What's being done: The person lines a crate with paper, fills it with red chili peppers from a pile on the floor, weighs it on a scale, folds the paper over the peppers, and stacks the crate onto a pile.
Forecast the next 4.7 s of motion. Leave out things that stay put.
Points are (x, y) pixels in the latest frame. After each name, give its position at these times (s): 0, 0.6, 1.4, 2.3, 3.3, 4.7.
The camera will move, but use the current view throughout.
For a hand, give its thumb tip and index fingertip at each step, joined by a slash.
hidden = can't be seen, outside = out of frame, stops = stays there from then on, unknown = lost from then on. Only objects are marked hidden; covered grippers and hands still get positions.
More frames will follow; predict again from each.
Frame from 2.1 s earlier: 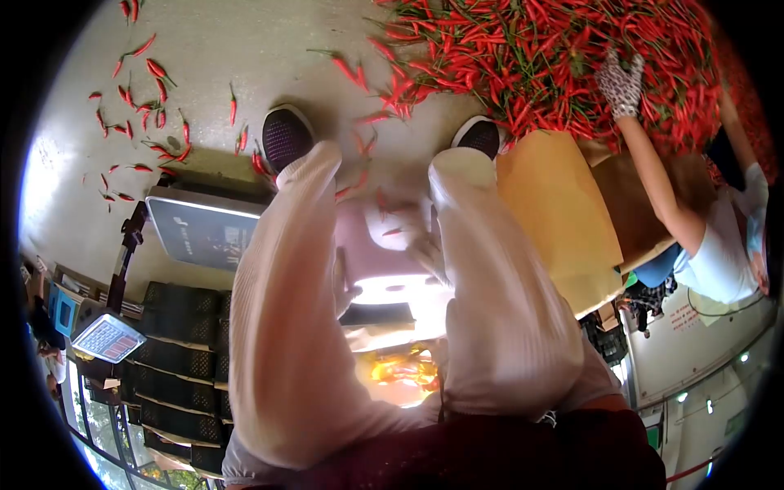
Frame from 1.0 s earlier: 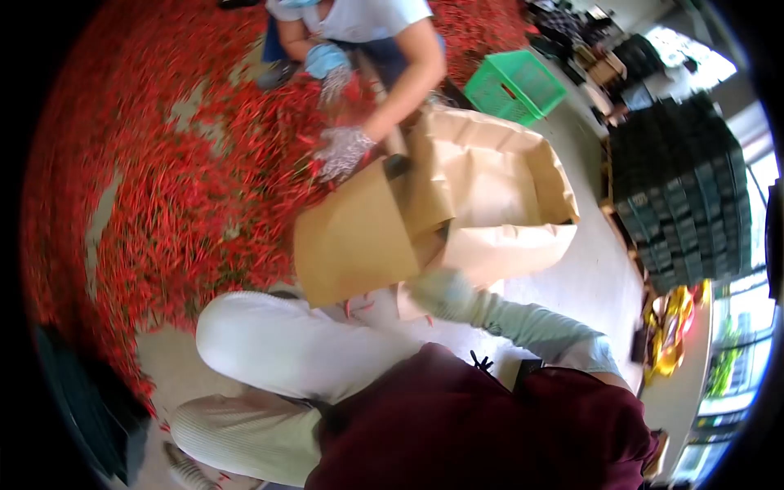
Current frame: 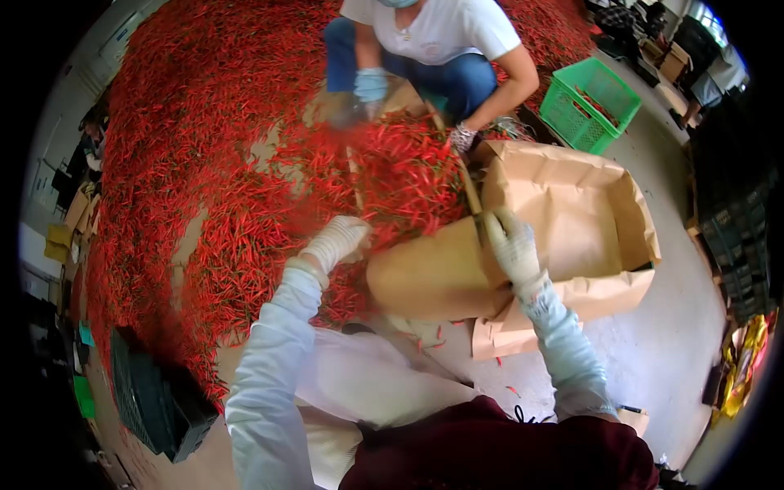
paper-lined plastic crate: (414, 202) (426, 252) (431, 260) (371, 222) (371, 362) (377, 437)
left hand: (366, 229)/(371, 230) (384, 312)/(388, 282) (367, 254)/(360, 234) (273, 267)/(278, 261) (505, 461)/(507, 445) (499, 461)/(497, 448)
right hand: (487, 208)/(485, 206) (398, 243)/(404, 215) (375, 230)/(369, 218) (388, 178)/(382, 180) (342, 371)/(327, 348) (352, 457)/(319, 441)

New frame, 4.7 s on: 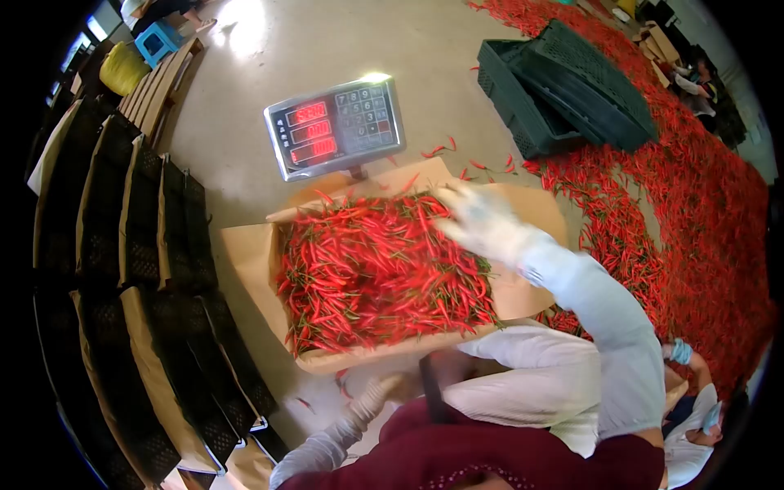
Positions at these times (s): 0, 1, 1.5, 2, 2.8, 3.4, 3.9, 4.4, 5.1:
handful of red chili peppers: hidden hidden hidden hidden hidden hidden hidden (594, 363) (655, 253)
left hand: (403, 382)/(409, 378) (473, 349)/(483, 326) (366, 237)/(368, 208) (385, 245)/(377, 223) (489, 262)/(495, 229) (574, 299)/(573, 289) (568, 357)/(559, 349) (608, 354)/(598, 348) (649, 283)/(635, 250)
right hand: (468, 230)/(472, 201) (607, 265)/(609, 241) (642, 326)/(642, 319) (647, 328)/(645, 321) (628, 336)/(627, 328) (579, 350)/(597, 335) (587, 368)/(589, 374) (607, 360)/(600, 363) (661, 275)/(657, 251)

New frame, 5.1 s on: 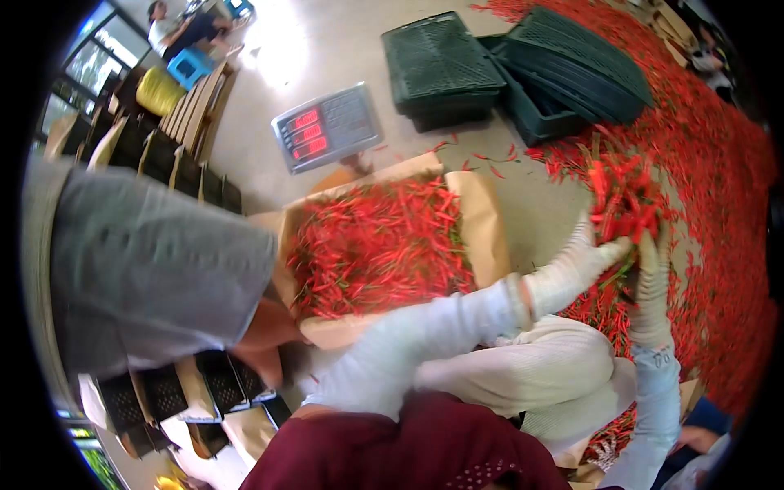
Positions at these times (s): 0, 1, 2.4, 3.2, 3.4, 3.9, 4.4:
handful of red chili peppers: hidden hidden (334, 204) (510, 182) hidden hidden hidden
left hand: (611, 238)/(598, 201) (301, 271)/(293, 251) (344, 233)/(334, 210) (543, 209)/(534, 180) (659, 223)/(659, 206) (478, 305)/(488, 293) (409, 324)/(418, 325)
right hand: (632, 229)/(632, 203) (388, 239)/(389, 223) (341, 223)/(349, 207) (543, 198)/(541, 181) (661, 221)/(661, 207) (492, 246)/(494, 206) (415, 227)/(423, 191)

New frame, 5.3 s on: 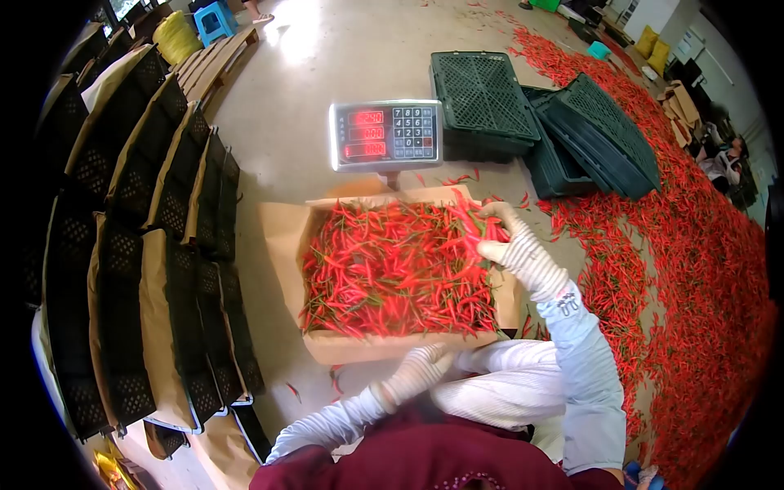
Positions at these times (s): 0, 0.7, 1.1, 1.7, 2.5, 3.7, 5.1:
handful of red chili peppers: (475, 224) (515, 237) (627, 272) hidden hidden hidden hidden
left hand: (451, 357)/(456, 353) (444, 370)/(452, 363) (436, 338)/(442, 329) (420, 250)/(422, 223) (381, 226)/(374, 206) (348, 292)/(334, 261) (300, 328)/(303, 328)
right hand: (489, 248)/(488, 217) (536, 257)/(536, 219) (639, 286)/(648, 266) (433, 244)/(437, 214) (403, 233)/(401, 212) (450, 296)/(468, 266) (507, 338)/(507, 340)

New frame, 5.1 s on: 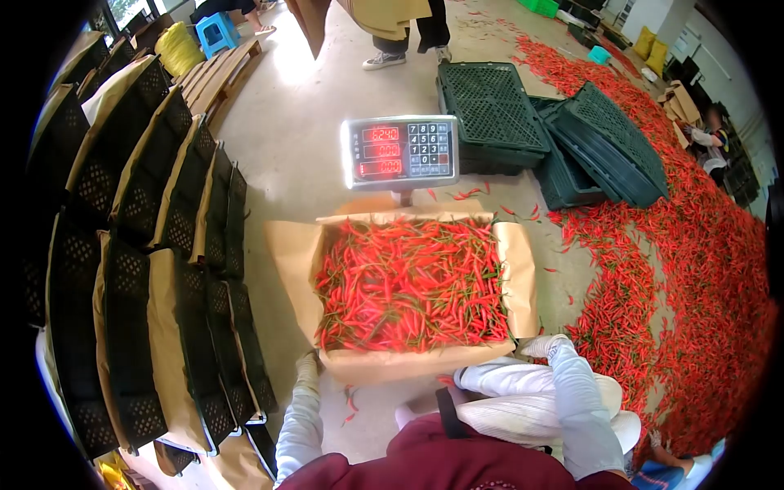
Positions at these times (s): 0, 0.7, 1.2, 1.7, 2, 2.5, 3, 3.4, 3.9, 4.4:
a few red chili peppers: hidden hidden hidden hidden hidden hidden (660, 334) (565, 295) hidden hidden
left hand: (312, 345)/(315, 345) (355, 388)/(357, 387) (352, 407)/(355, 408) (379, 399)/(378, 401) (387, 399)/(386, 401) (382, 401)/(384, 397) (386, 397)/(384, 399) (387, 412)/(388, 412) (377, 418)/(380, 416) (382, 413)/(384, 413)
right hand: (521, 350)/(521, 352) (526, 282)/(529, 276) (633, 297)/(634, 292) (574, 389)/(581, 382) (581, 394)/(588, 388) (605, 391)/(608, 388) (665, 349)/(669, 348) (566, 304)/(567, 303) (459, 300)/(453, 279) (538, 299)/(533, 293)

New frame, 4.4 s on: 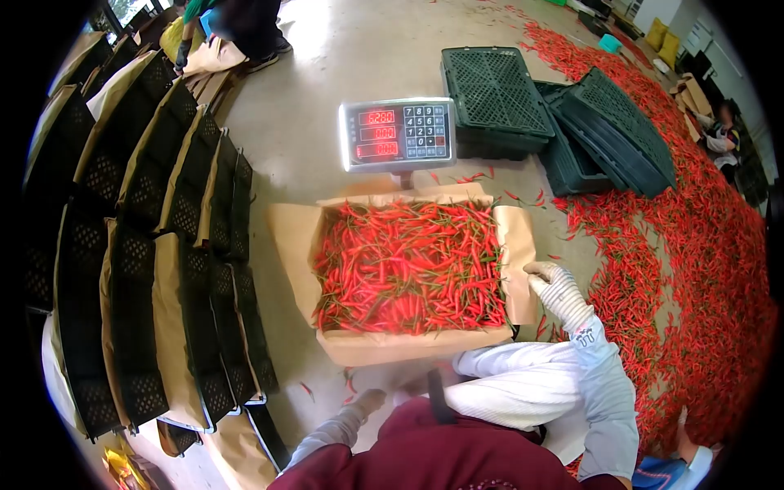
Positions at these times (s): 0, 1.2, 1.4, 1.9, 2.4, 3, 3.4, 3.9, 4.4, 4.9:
left hand: (383, 397)/(385, 397) (301, 288)/(301, 282) (309, 271)/(304, 259) (390, 263)/(388, 240) (364, 276)/(372, 260) (400, 267)/(403, 239) stops
right hand: (534, 278)/(528, 272) (503, 293)/(506, 281) (491, 264)/(499, 244) (417, 295)/(418, 254) (392, 264)/(402, 228) (472, 176)/(476, 184) (487, 197)/(482, 190) (505, 353)/(496, 349) (492, 332)/(481, 334) (482, 339)/(478, 341)

